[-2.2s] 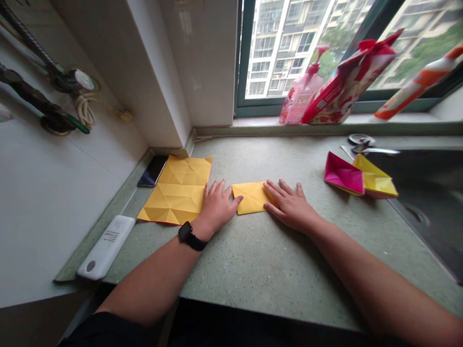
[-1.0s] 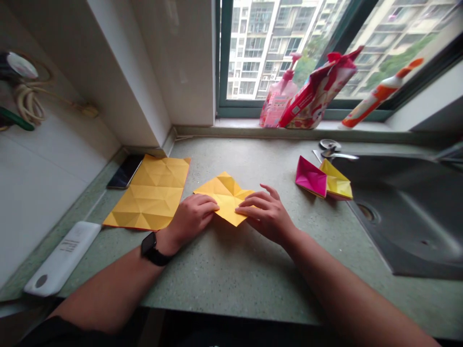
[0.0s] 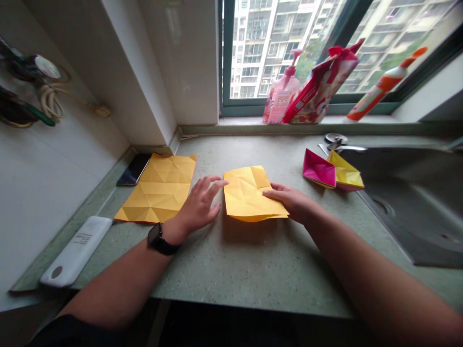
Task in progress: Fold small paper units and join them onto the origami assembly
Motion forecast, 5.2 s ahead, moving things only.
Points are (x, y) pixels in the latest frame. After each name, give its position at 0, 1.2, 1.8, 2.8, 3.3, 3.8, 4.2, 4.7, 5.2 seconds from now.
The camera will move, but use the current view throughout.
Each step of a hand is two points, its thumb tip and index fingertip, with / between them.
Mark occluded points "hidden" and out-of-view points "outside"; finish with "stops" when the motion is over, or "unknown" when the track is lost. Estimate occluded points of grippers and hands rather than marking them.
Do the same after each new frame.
small yellow folded paper: (250, 194) (241, 189) (242, 195) (242, 193) (237, 195) (230, 188) (233, 189) (234, 194) (234, 193)
left hand: (219, 201)/(226, 185) (222, 197)/(216, 175) (237, 210)/(242, 202) (231, 208)/(235, 197) (218, 191)/(215, 190) (236, 212)/(236, 213) (229, 210)/(229, 211) (233, 213)/(241, 209) (243, 214)/(244, 213)
right hand: (259, 194)/(252, 192) (258, 199)/(257, 177) (243, 205)/(240, 196) (255, 201)/(249, 203) (253, 205)/(246, 204) (251, 209)/(242, 195) (254, 209)/(246, 210) (256, 200)/(249, 188) (246, 202)/(249, 181)

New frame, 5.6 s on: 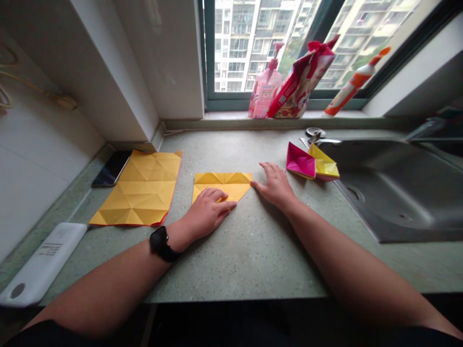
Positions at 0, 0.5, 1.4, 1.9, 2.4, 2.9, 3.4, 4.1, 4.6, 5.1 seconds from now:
small yellow folded paper: (221, 188) (221, 187) (230, 188) (231, 186) (226, 195) (229, 189) (228, 190) (229, 190) (229, 187) (220, 205)
left hand: (230, 211)/(236, 207) (231, 211)/(237, 206) (220, 214)/(228, 206) (217, 198)/(223, 194) (220, 202)/(220, 206) (227, 223)/(233, 215) (226, 223)/(233, 217) (199, 190)/(197, 190) (227, 223)/(235, 212) (218, 203)/(219, 192)
right hand: (251, 182)/(255, 164) (244, 185)/(239, 181) (241, 194)/(241, 194) (239, 198)/(239, 196) (233, 207)/(234, 204) (236, 201)/(230, 200) (232, 206)/(229, 200) (232, 206)/(229, 199) (238, 198)/(228, 194) (243, 217)/(222, 208)

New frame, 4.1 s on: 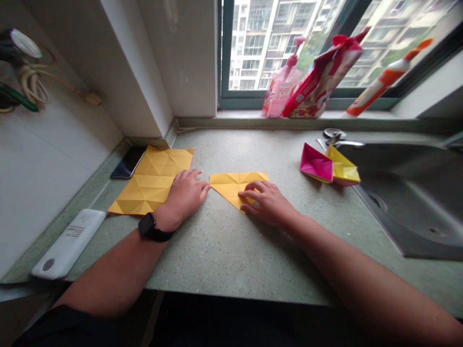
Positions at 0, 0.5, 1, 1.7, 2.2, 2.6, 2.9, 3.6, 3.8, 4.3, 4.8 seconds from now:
small yellow folded paper: (239, 189) (240, 185) (229, 203) (237, 196) (237, 201) (238, 201) (240, 201) (241, 200) (241, 198) (236, 198) (236, 198)
left hand: (209, 186)/(207, 186) (235, 221)/(244, 211) (227, 200)/(229, 190) (225, 204)/(229, 205) (222, 199)/(231, 191) (232, 207)/(243, 207) (229, 209)/(241, 209) (223, 210)/(240, 206) (226, 212)/(241, 208) (221, 218)/(219, 209) (211, 203)/(211, 204)
right hand: (241, 205)/(239, 198) (248, 198)/(238, 192) (252, 216)/(232, 206) (250, 206)/(237, 203) (252, 200)/(240, 193) (247, 202)/(243, 205) (253, 208)/(251, 209) (266, 189)/(265, 194) (249, 203)/(241, 204) (245, 207)/(241, 209) (241, 215)/(241, 206)

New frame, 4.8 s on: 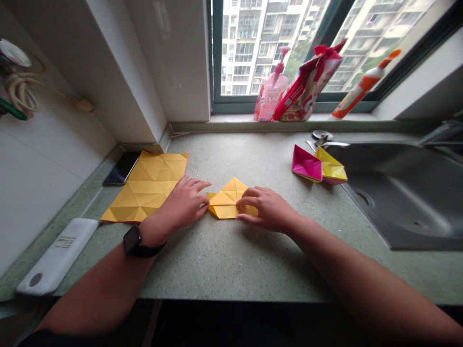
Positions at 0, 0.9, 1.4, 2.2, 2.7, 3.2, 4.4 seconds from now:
left hand: (207, 206)/(207, 208) (215, 201)/(222, 197) (232, 218)/(234, 206) (227, 219)/(228, 205) (219, 206)/(229, 192) (217, 202)/(229, 195) (230, 226)/(234, 210)
right hand: (237, 217)/(237, 208) (245, 205)/(236, 199) (250, 185)/(250, 186) (243, 211)/(233, 205) (244, 206)/(233, 200) (245, 200)/(238, 190) (273, 203)/(263, 185)

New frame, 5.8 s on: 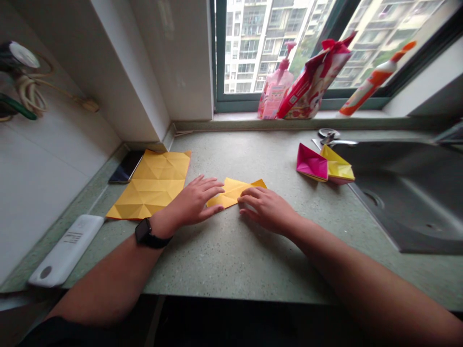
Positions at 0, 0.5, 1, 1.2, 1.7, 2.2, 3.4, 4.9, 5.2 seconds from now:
small yellow folded paper: (233, 193) (225, 192) (221, 193) (221, 193) (221, 193) (222, 193) (242, 197) (243, 189) (243, 189)
left hand: (221, 208)/(225, 196) (229, 223)/(232, 207) (232, 225)/(236, 208) (232, 226)/(238, 206) (232, 226)/(236, 211) (231, 226)/(236, 212) (221, 212)/(220, 205) (224, 207)/(230, 210) (226, 216)/(228, 212)
right hand: (241, 210)/(239, 207) (240, 214)/(233, 201) (246, 204)/(245, 207) (245, 203)/(245, 206) (241, 202)/(242, 199) (250, 203)/(248, 189) (258, 191)/(255, 191) (239, 215)/(228, 210) (240, 213)/(230, 210)

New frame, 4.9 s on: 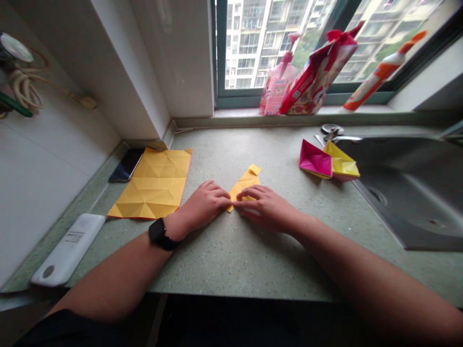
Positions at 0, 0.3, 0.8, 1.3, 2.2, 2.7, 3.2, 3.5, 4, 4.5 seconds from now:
small yellow folded paper: (246, 187) (246, 186) (245, 187) (245, 185) (247, 188) (235, 183) (237, 185) stops
left hand: (226, 205)/(233, 208) (229, 214)/(231, 210) (226, 215)/(225, 207) (231, 210)/(230, 211) (235, 205)/(235, 199) (218, 185)/(215, 181) (236, 224)/(237, 215) (234, 228)/(239, 217) (228, 216)/(228, 215) (226, 211)/(224, 216)
right hand: (241, 212)/(231, 208) (242, 211)/(233, 208) (242, 208)/(233, 206) (243, 204)/(234, 204) (245, 198)/(236, 195) (243, 204)/(233, 196) (246, 200)/(237, 200) (245, 201)/(236, 199) (250, 194)/(242, 189) (263, 180)/(260, 175)

